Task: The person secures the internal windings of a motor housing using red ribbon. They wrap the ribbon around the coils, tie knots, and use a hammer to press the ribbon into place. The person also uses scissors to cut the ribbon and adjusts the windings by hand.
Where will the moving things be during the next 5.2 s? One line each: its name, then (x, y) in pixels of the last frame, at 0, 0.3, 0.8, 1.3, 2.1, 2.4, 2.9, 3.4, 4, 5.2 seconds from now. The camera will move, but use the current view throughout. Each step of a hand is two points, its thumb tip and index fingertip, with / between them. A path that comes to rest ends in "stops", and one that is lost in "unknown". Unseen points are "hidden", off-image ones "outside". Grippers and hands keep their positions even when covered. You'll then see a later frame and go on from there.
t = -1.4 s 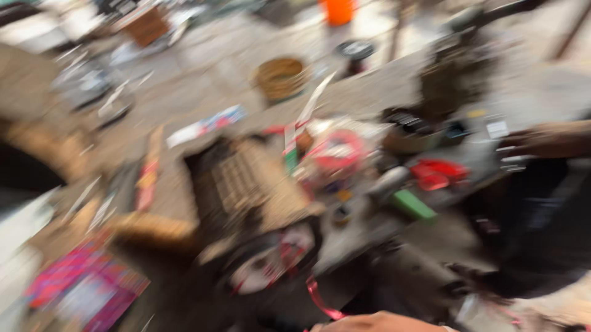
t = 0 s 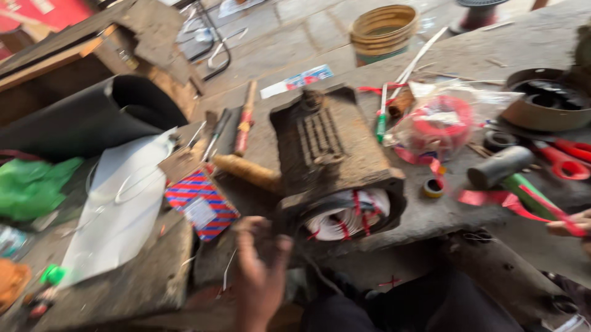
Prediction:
red ribbon strip: hidden (409, 249) (354, 232) (345, 232) (329, 233) (332, 236) hidden hidden (342, 231) (352, 246)
grey cable bundle: (297, 231) (311, 222) (315, 208) (304, 183) (303, 195) (303, 196) (308, 196) stops
left hand: (285, 233)/(266, 216) (307, 246)/(293, 234) (298, 238)/(293, 227) (300, 192)/(305, 193) (314, 247)/(316, 238) (309, 239)/(311, 229) (316, 224)/(314, 216) (327, 225)/(320, 208) (317, 227)/(323, 205) (341, 238)/(352, 227)

